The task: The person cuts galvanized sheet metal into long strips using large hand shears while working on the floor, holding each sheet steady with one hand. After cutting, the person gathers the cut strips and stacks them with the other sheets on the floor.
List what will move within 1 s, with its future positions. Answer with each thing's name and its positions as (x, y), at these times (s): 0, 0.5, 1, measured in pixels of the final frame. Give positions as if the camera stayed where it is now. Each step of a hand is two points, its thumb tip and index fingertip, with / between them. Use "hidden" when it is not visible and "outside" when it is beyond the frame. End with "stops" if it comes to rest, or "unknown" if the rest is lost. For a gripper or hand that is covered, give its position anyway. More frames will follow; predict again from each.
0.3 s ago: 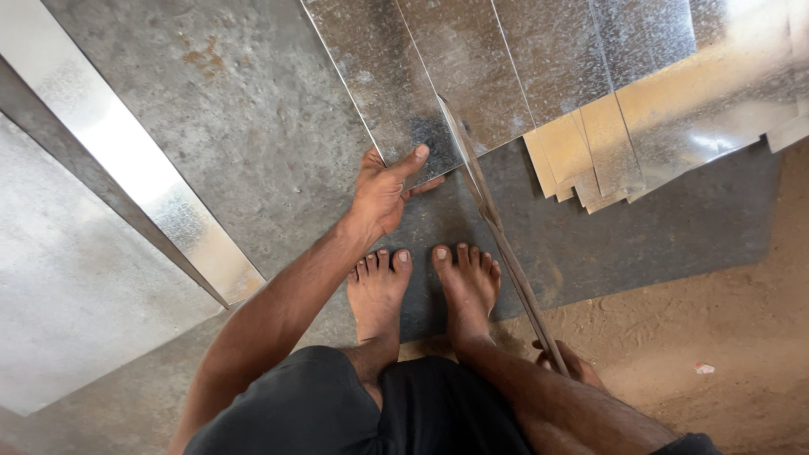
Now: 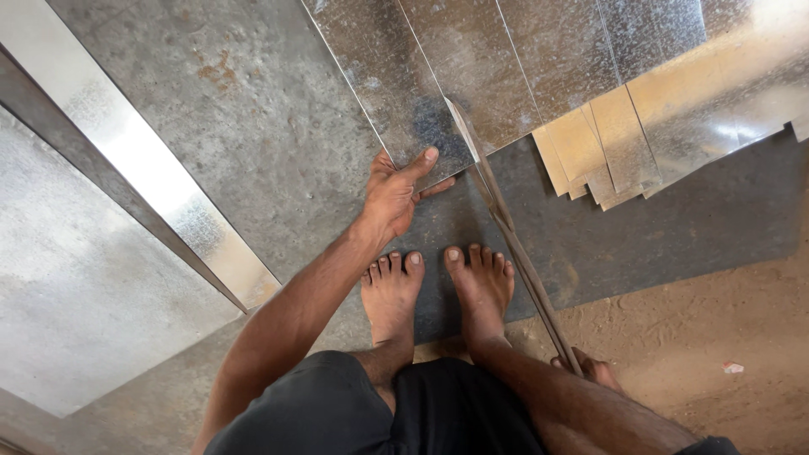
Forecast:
large hand shears: (511, 235) (503, 216) (502, 192)
galvanized metal sheet with scribed lines: (503, 66) (506, 71) (518, 90)
left hand: (432, 154)/(426, 142) (449, 195)/(450, 187) (435, 181)/(432, 163)
right hand: (555, 363)/(559, 368) (552, 345)/(549, 331) (552, 327)/(550, 310)

